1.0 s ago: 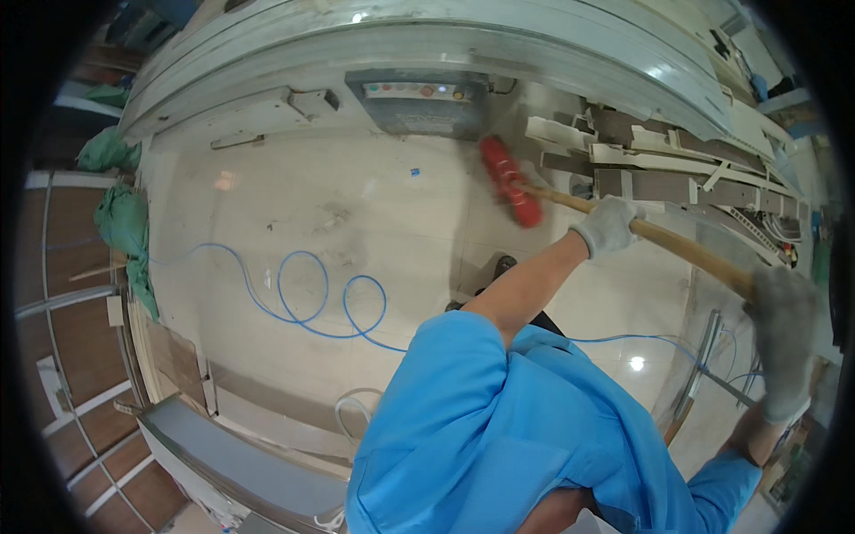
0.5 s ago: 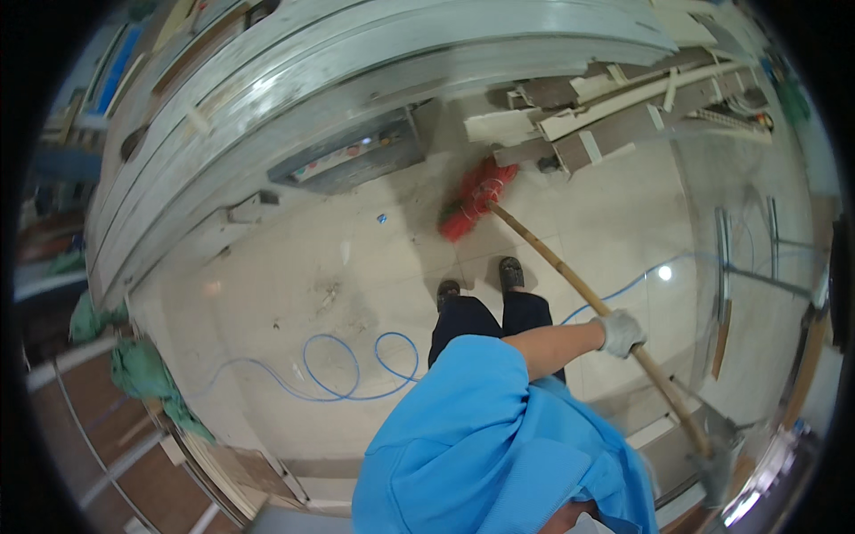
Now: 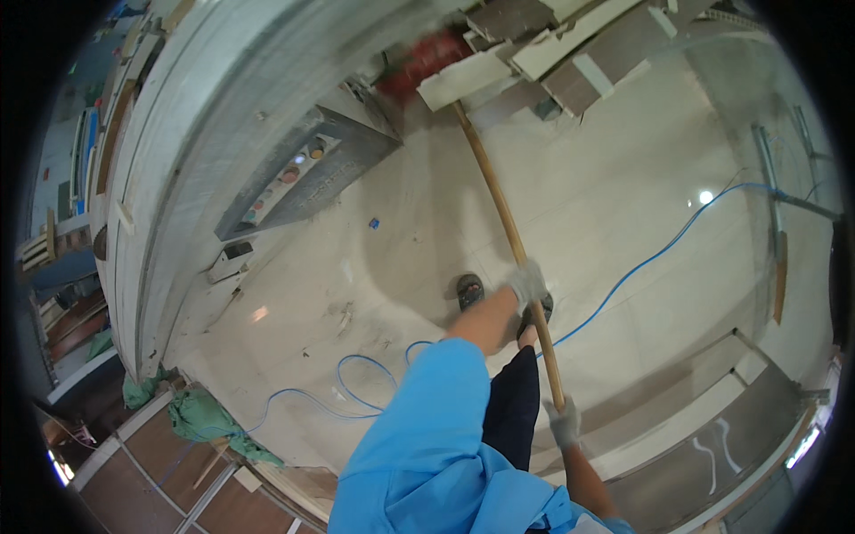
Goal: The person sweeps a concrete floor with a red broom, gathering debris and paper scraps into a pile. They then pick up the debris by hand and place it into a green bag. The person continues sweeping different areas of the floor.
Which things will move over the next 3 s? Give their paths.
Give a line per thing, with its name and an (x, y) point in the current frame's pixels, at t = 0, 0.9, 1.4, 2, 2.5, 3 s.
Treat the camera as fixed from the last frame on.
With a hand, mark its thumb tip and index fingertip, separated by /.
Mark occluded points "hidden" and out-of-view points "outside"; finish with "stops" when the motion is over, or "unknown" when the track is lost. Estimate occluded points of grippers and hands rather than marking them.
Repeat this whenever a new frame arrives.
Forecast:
red broom with wooden handle: (427, 67) (472, 108) (430, 206) (396, 292) (272, 360) (298, 306)
left hand: (532, 292)/(529, 288) (571, 338)/(568, 338) (672, 394)/(670, 393) (659, 309)/(647, 276) (479, 298)/(474, 278) (492, 197)/(495, 180)
right hand: (547, 404)/(560, 404) (576, 472)/(583, 473) (727, 519)/(738, 511) unknown

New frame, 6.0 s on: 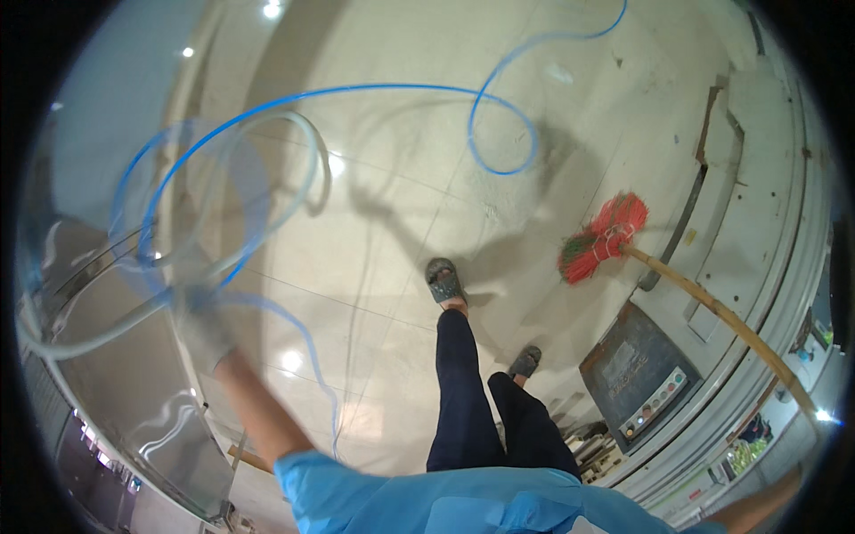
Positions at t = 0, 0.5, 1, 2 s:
red broom with wooden handle: hidden hidden (556, 458) (664, 376)
thin blue air hose: (167, 180) (237, 285) stops
left hand: (199, 294)/(202, 283) (293, 405)/(270, 400) (764, 406)/(775, 378) (819, 318)/(827, 303)

